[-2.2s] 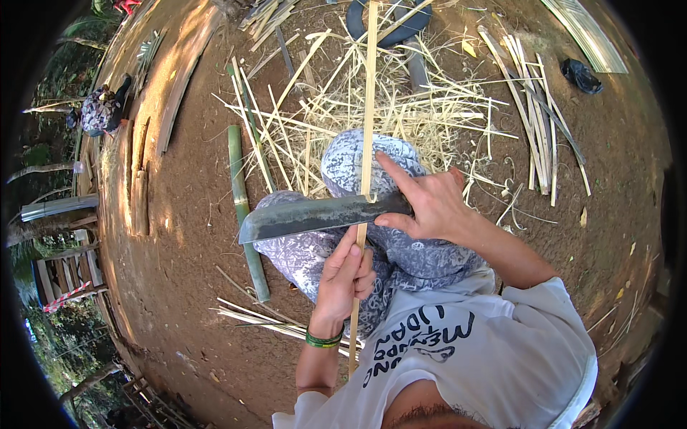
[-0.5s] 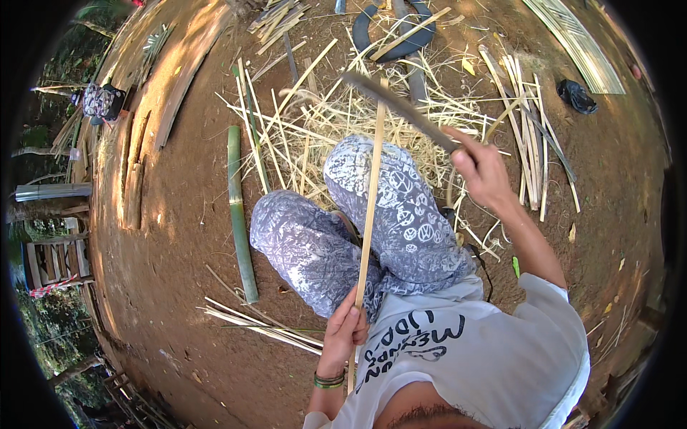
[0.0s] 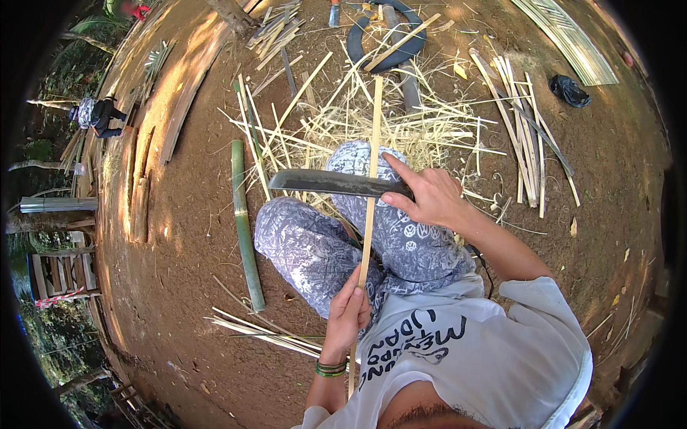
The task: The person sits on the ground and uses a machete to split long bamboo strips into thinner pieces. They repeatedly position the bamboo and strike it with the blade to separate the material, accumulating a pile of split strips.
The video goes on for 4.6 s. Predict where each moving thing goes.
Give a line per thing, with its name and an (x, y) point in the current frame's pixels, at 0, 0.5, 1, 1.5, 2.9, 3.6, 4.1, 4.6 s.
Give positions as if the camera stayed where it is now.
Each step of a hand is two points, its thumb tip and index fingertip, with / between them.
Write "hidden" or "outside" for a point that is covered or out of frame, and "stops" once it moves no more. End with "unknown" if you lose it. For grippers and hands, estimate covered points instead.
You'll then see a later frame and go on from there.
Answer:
dark steel machete: (352, 184) (350, 202) (444, 66) (346, 190) (335, 214) (438, 71) (332, 203) (335, 215)
long pale bamboo strip: (367, 245) (359, 279) (357, 316) (357, 221) (357, 191) (344, 211) (362, 186) (353, 218)
left hand: (359, 290)/(359, 265) (352, 326)/(350, 301) (347, 364)/(349, 345) (354, 249)/(354, 224) (314, 210)/(353, 191) (291, 239)/(342, 214) (312, 201)/(361, 183) (307, 232)/(357, 213)
right hand: (384, 201)/(388, 154) (380, 213)/(386, 162) (462, 104)/(460, 104) (380, 202)/(384, 159) (369, 226)/(376, 167) (453, 117)/(460, 101) (366, 214)/(375, 159) (368, 223)/(374, 163)

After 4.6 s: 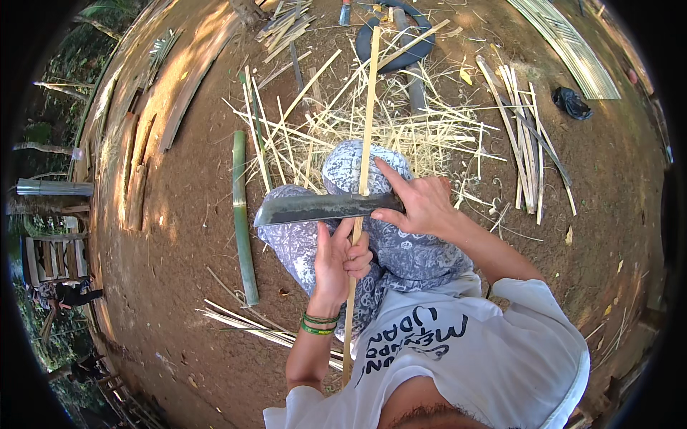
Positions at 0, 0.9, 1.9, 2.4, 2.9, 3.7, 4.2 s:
dark steel machete: (341, 206) (369, 162) (349, 195) (350, 198) (359, 203) (449, 108) (367, 211)
long pale bamboo strip: (360, 209) (358, 213) (365, 209) (364, 220) (364, 242) (367, 282) (367, 176)
left hand: (314, 220)/(362, 205) (351, 247)/(355, 223) (363, 225)/(365, 202) (362, 243)/(362, 219) (358, 282)/(358, 258) (356, 337)/(357, 317) (363, 206)/(370, 195)
right hand: (374, 215)/(383, 157) (415, 186)/(415, 150) (382, 206)/(394, 153) (383, 210)/(394, 154) (391, 210)/(405, 154) (460, 144)/(457, 139) (405, 226)/(408, 174)

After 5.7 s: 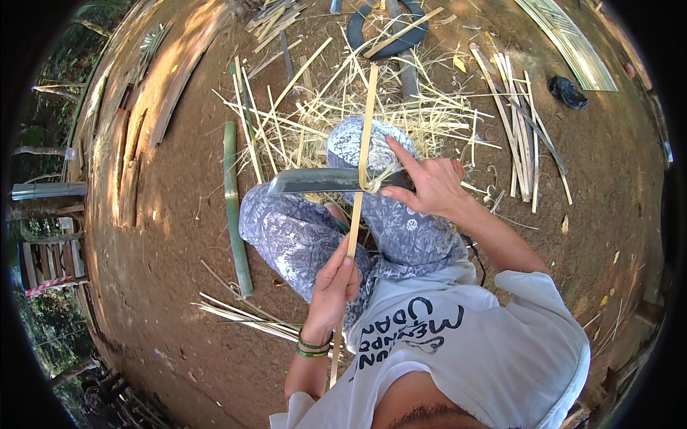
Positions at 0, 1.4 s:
left hand: (350, 259)/(349, 232) (358, 246)/(355, 221)
right hand: (383, 196)/(391, 137) (370, 186)/(379, 136)

